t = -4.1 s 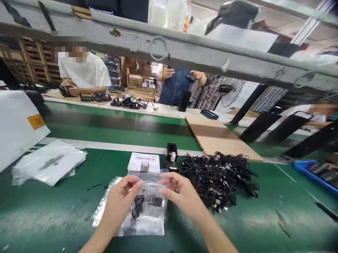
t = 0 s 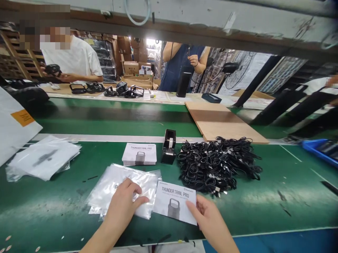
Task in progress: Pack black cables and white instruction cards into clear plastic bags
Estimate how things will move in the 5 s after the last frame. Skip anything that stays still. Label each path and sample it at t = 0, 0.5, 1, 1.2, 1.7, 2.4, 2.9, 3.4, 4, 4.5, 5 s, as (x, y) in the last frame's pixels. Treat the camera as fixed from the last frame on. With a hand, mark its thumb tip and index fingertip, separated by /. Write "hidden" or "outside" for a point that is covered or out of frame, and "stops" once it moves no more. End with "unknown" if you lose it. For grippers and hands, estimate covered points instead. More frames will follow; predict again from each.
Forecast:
white instruction card: (175, 202) (171, 191) (161, 214) (157, 208) (157, 200) (154, 199) (152, 197) (130, 193) (127, 191) (128, 192) (122, 198)
clear plastic bag: (127, 190) (125, 191) (124, 193) (121, 192) (122, 191) (122, 193) (122, 193) (123, 195) (120, 196) (122, 195) (117, 203)
coiled black cable: hidden hidden hidden hidden hidden hidden hidden hidden (204, 150) (189, 172) (160, 195)
left hand: (145, 194)/(141, 196) (142, 192)/(143, 202) (147, 203)/(145, 201) (145, 199)/(144, 202) (138, 190)/(141, 185) (147, 201)/(142, 196) (146, 198)/(146, 203) (150, 197)/(149, 203) (149, 195)/(148, 203) (148, 196)/(148, 204) (147, 194)/(146, 200)
right hand: (187, 200)/(183, 199) (179, 194)/(176, 191) (171, 215)/(168, 218) (173, 211)/(172, 217) (175, 195)/(177, 196) (170, 200)/(173, 202) (167, 196)/(169, 199) (180, 167)/(176, 165) (202, 150)/(197, 145) (191, 168)/(189, 166) (165, 187)/(165, 187)

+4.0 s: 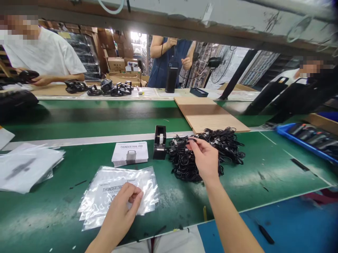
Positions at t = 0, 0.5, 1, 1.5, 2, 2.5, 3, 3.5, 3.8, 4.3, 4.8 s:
white instruction card: (117, 193) (118, 193) (112, 200) (112, 202) (111, 200) (107, 201) (105, 201) (91, 195) (103, 226) (115, 200) (125, 201)
clear plastic bag: (112, 199) (113, 198) (109, 206) (109, 206) (111, 204) (105, 205) (105, 205) (89, 196) (101, 226) (115, 202) (125, 201)
coiled black cable: (192, 143) (178, 165) (153, 192) (151, 191) (135, 188) (128, 194) (120, 204) (81, 209) (92, 242) (115, 201) (125, 205)
left hand: (142, 193)/(141, 201) (141, 194)/(141, 202) (139, 192)/(139, 199) (133, 193)/(133, 195) (132, 190)/(132, 194) (131, 196)/(132, 197) (130, 199)/(132, 201) (69, 193)/(80, 166) (95, 202)/(110, 179) (102, 177)/(116, 180) (114, 180)/(119, 180)
right hand: (190, 143)/(185, 139) (180, 162)/(179, 159) (157, 182)/(157, 183) (156, 185)/(154, 185) (143, 184)/(142, 189) (140, 189)/(139, 196) (135, 190)/(135, 201) (79, 202)/(88, 196) (88, 221)/(101, 216) (137, 187)/(136, 165) (148, 174)/(138, 177)

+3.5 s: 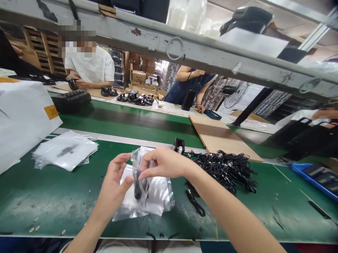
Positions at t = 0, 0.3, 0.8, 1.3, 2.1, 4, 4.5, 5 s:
white instruction card: (144, 179) (156, 202) (151, 190) (158, 194) (158, 183) hidden hidden hidden
clear plastic bag: (143, 179) (155, 202) (151, 192) (158, 194) (158, 190) hidden hidden hidden
coiled black cable: (138, 187) (149, 211) (151, 191) (158, 197) (157, 193) hidden hidden hidden
white instruction card: (152, 155) (152, 155) (152, 155) (152, 155) (152, 155) (152, 155) (149, 155) (140, 171)
left hand: (133, 173)/(130, 156) (146, 185)/(148, 173) (145, 169)/(151, 174) (150, 174)/(152, 175) (157, 174)/(154, 178) unknown
right hand: (140, 181)/(144, 179) (157, 192)/(162, 192) (172, 183)/(170, 165) (175, 176)/(168, 176) (182, 152)/(182, 158) unknown

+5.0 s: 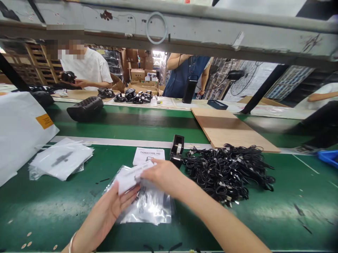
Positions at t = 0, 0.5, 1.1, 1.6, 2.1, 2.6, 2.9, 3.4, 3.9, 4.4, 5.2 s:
coiled black cable: (200, 203) (200, 203) (200, 203) (200, 203) (200, 203) (200, 203) (200, 203) (200, 203) (200, 203) (178, 197) (136, 190)
white instruction card: (135, 176) (175, 189) (184, 195) (187, 202) (184, 201) (184, 204) (182, 222) (173, 217) (143, 191) (143, 190) (140, 195)
clear plastic bag: (144, 200) (137, 193) (137, 194) (138, 195) (137, 196) (138, 196) (137, 196) (136, 196) (138, 194) (137, 193) (140, 196)
left hand: (125, 186)/(133, 176) (148, 189)/(150, 190) (156, 199)/(154, 206) (155, 202)/(155, 207) (154, 203)/(155, 208) (156, 203)/(156, 208) (155, 205)/(156, 203) (160, 214)/(157, 209) (158, 201)/(157, 205) (156, 200)/(156, 205) (146, 180)/(144, 182)
right hand: (149, 174)/(144, 175) (189, 189)/(190, 195) (197, 199)/(196, 204) (200, 208)/(200, 216) (198, 208)/(199, 217) (199, 211)/(199, 219) (197, 223)/(198, 234) (188, 218)/(187, 227) (164, 199)/(161, 197) (183, 186)/(179, 184) (149, 188)/(146, 190)

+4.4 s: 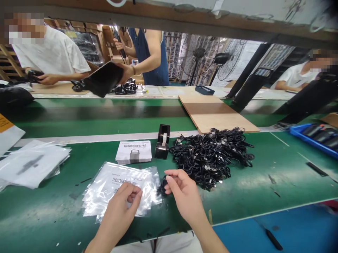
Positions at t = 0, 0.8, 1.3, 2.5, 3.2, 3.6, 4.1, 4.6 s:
coiled black cable: (164, 186) (113, 189) (80, 229) (130, 196) (126, 200) (124, 206) hidden hidden
white instruction card: (126, 186) (118, 193) (99, 199) (130, 181) (128, 182) (131, 185) hidden hidden
clear plastic bag: (118, 190) (117, 194) (95, 207) (131, 189) (128, 191) (131, 194) hidden hidden
left hand: (141, 193)/(141, 198) (124, 176)/(123, 179) (86, 184)/(108, 162) (127, 172)/(127, 180) (124, 173)/(123, 182) (126, 181)/(126, 187) unknown
right hand: (166, 176)/(163, 174) (128, 184)/(125, 186) (81, 198)/(81, 199) (161, 147)/(161, 148) (159, 161)/(160, 170) (129, 182)/(136, 199) (165, 155)/(167, 151) (135, 164)/(131, 149)

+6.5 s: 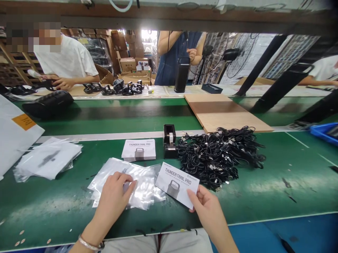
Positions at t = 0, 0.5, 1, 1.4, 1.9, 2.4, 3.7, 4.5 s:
white instruction card: (177, 186) (174, 185) (169, 183) (162, 203) (150, 193) (140, 188) (130, 178) (126, 180)
clear plastic bag: (121, 183) (123, 183) (124, 184) (122, 184) (118, 184) (106, 191) (123, 184) (118, 183)
coiled black cable: hidden hidden hidden hidden hidden hidden (179, 152) (156, 193)
left hand: (138, 181)/(135, 183) (141, 181)/(141, 188) (141, 186)/(142, 193) (141, 190)/(142, 190) (143, 188)/(143, 193) (136, 184)/(132, 185) (147, 185)/(146, 193) (140, 185)/(140, 190)
right hand: (188, 188)/(184, 185) (184, 188)/(181, 185) (177, 188)/(175, 188) (171, 204)/(171, 210) (162, 196)/(166, 200) (157, 190)/(159, 192) (182, 161)/(182, 157) (161, 195)/(159, 199)

